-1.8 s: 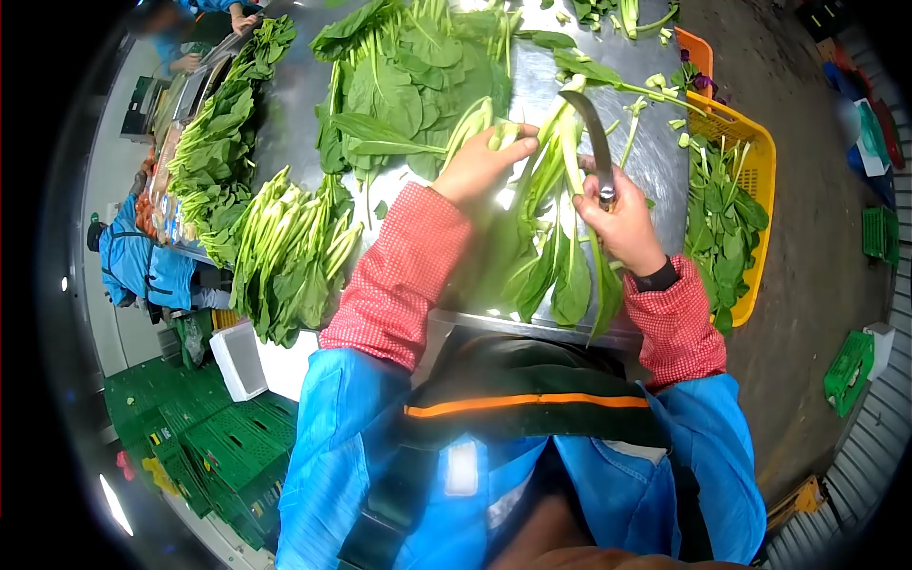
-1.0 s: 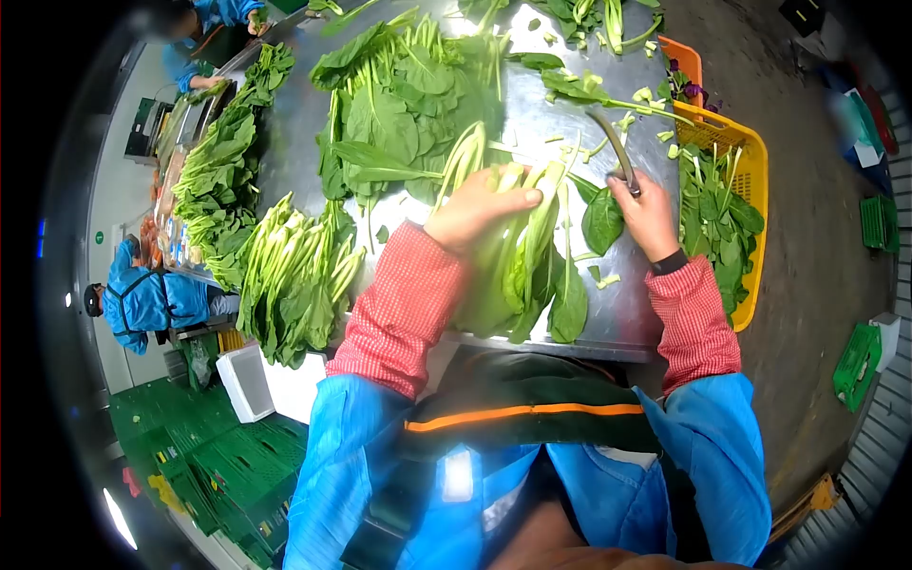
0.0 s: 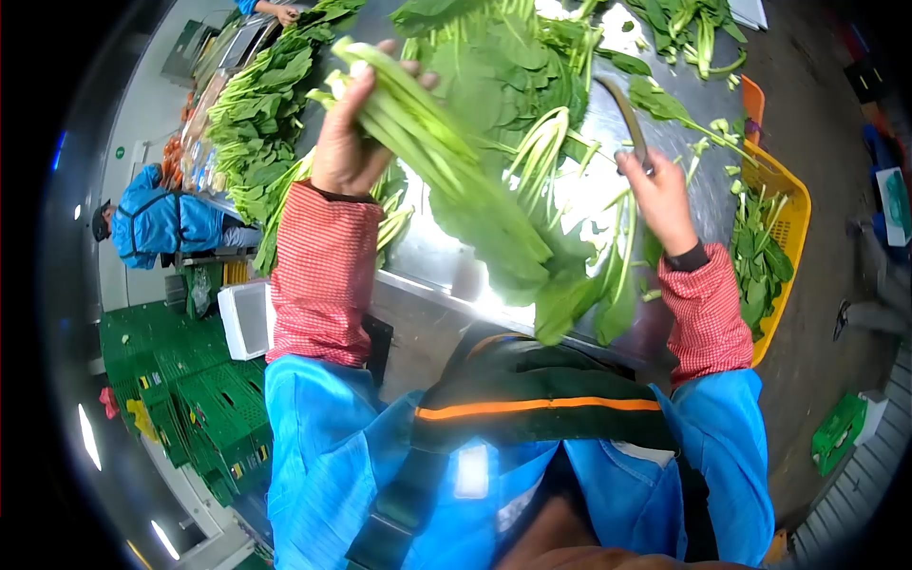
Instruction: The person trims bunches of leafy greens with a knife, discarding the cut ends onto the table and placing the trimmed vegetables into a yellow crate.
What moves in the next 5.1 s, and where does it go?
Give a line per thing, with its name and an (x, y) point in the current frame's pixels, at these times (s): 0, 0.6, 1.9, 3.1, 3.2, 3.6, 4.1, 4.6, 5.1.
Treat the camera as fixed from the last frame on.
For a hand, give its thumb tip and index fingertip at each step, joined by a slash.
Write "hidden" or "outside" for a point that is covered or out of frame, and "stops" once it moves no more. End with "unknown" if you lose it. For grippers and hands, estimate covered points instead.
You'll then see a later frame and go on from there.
curved knife: (631, 125) (483, 126) (571, 102) (638, 104) (626, 99) (667, 112) (615, 77) (571, 52) (533, 35)
bunch of leafy greens: (449, 164) (474, 210) (349, 216) (326, 218) stops
loose leafy stalks: (539, 164) (539, 164) (526, 213) (602, 242) (599, 246) (624, 270) (682, 246) hidden hidden
bunch of leafy greens: hidden hidden hidden hidden hidden (509, 142) (448, 178) (456, 110) (450, 71)
left hand: (366, 71)/(396, 50) (414, 123)/(436, 108) (337, 150)/(306, 131) (581, 162)/(563, 108) (604, 174)/(594, 114) (504, 107)/(507, 89) (477, 129)/(476, 125) (479, 115)/(433, 76) (469, 76)/(459, 66)
right hand: (619, 157)/(624, 163) (476, 178)/(484, 165) (558, 131)/(567, 139) (623, 156)/(624, 140) (612, 147)/(616, 129) (649, 128)/(662, 110) (576, 244)/(588, 229) (652, 128)/(675, 117) (520, 66)/(528, 66)

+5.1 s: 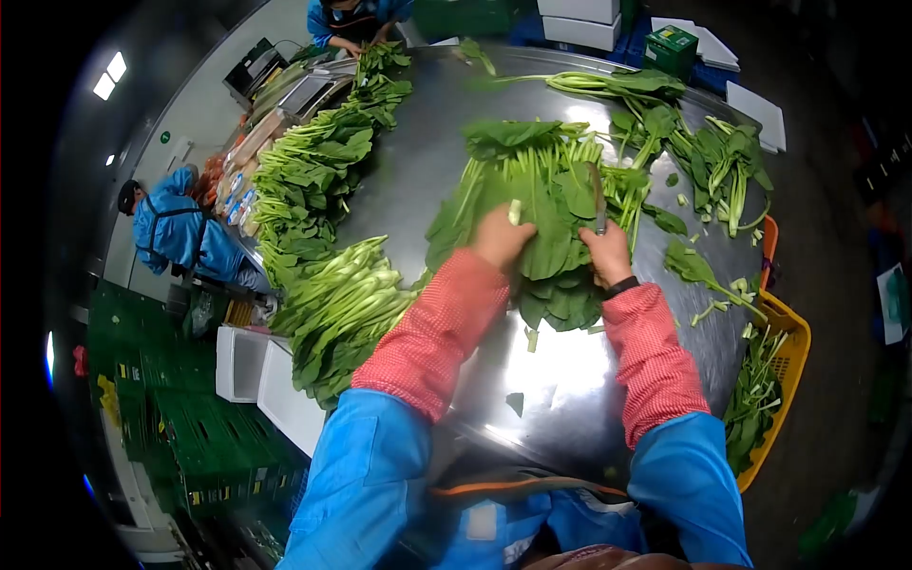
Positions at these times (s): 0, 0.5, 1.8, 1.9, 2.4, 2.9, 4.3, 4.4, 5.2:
curved knife: (597, 197) (673, 351) (742, 370) (752, 385) (741, 370) (694, 309) (733, 357) (749, 347) (672, 264)
bunch of leafy greens: (514, 217) (508, 373) (689, 422) (681, 428) (635, 414) (608, 429) (632, 415) (620, 406) (609, 430)
large pile of leafy greens: (542, 214) (559, 295) (549, 266) stops
left hand: (533, 228)/(523, 212) (520, 385)/(517, 363) (730, 406)/(735, 379) (724, 405)/(729, 380) (678, 404)/(683, 356) (641, 404)/(645, 390) (668, 402)/(674, 363) (663, 396)/(662, 350) (619, 391)/(625, 368)
right hand: (580, 227)/(586, 227) (662, 373)/(665, 375) (752, 391)/(761, 388) (751, 389)/(756, 387) (728, 408)/(732, 397) (691, 339)/(706, 323) (711, 387)/(708, 389) (723, 379)/(718, 385) (658, 291)/(664, 285)

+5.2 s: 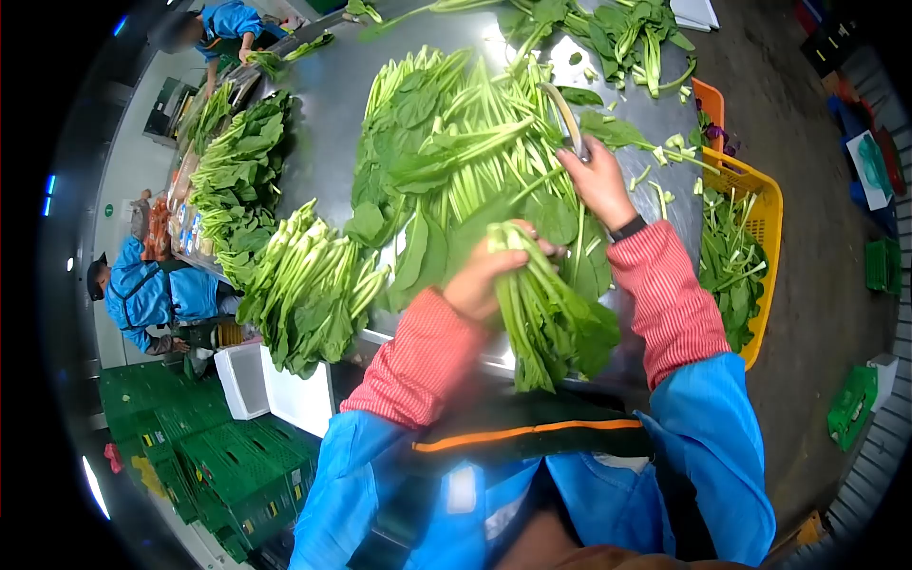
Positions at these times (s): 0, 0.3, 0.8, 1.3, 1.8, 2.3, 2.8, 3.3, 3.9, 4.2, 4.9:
curved knife: (569, 121) (531, 93) (592, 114) (651, 201) (652, 168) (554, 224) (530, 233) (538, 154) (586, 163) (505, 126) (659, 133)
bunch of leafy greens: (544, 306) (480, 297) (537, 270) (544, 302) (522, 287) (536, 307) (287, 289) (303, 280) stops
single leafy green plant: hidden hidden hidden hidden hidden hidden hidden hidden (519, 229) (523, 215) (571, 212)
left hand: (528, 254)/(534, 232) (474, 247)/(480, 233) (561, 239)/(556, 177) (600, 269)/(601, 238) (558, 232)/(547, 189) (544, 291)/(548, 254) (321, 266)/(309, 244) (383, 279)/(366, 249) (453, 277)/(453, 256) (512, 292)/(517, 267) (596, 179)/(588, 161)
right hand: (560, 151)/(569, 147) (519, 124)/(527, 125) (578, 168)/(590, 170) (659, 229)/(662, 225) (642, 217)/(649, 217) (576, 264)/(578, 254) (547, 258)/(554, 232) (528, 186)/(550, 169) (583, 193)/(596, 189) (508, 148)/(530, 135) (651, 164)/(662, 148)

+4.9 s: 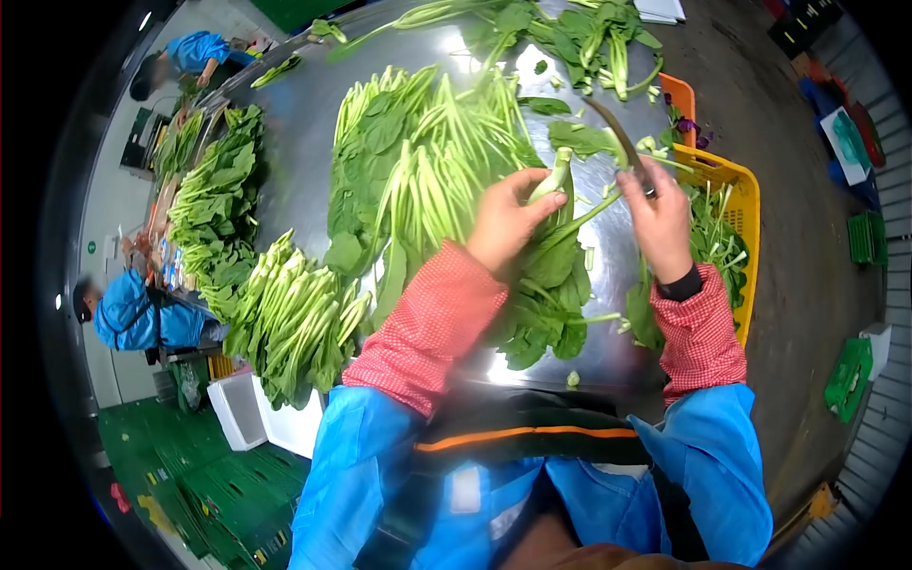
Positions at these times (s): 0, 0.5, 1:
curved knife: (627, 145) (675, 171) (548, 169)
single leafy green plant: (542, 235) (594, 273) (480, 310)
left hand: (565, 198)/(556, 179) (593, 183)/(602, 176) (469, 215)/(473, 225)
right hand: (621, 178)/(631, 160) (661, 206)/(662, 193) (553, 200)/(564, 196)

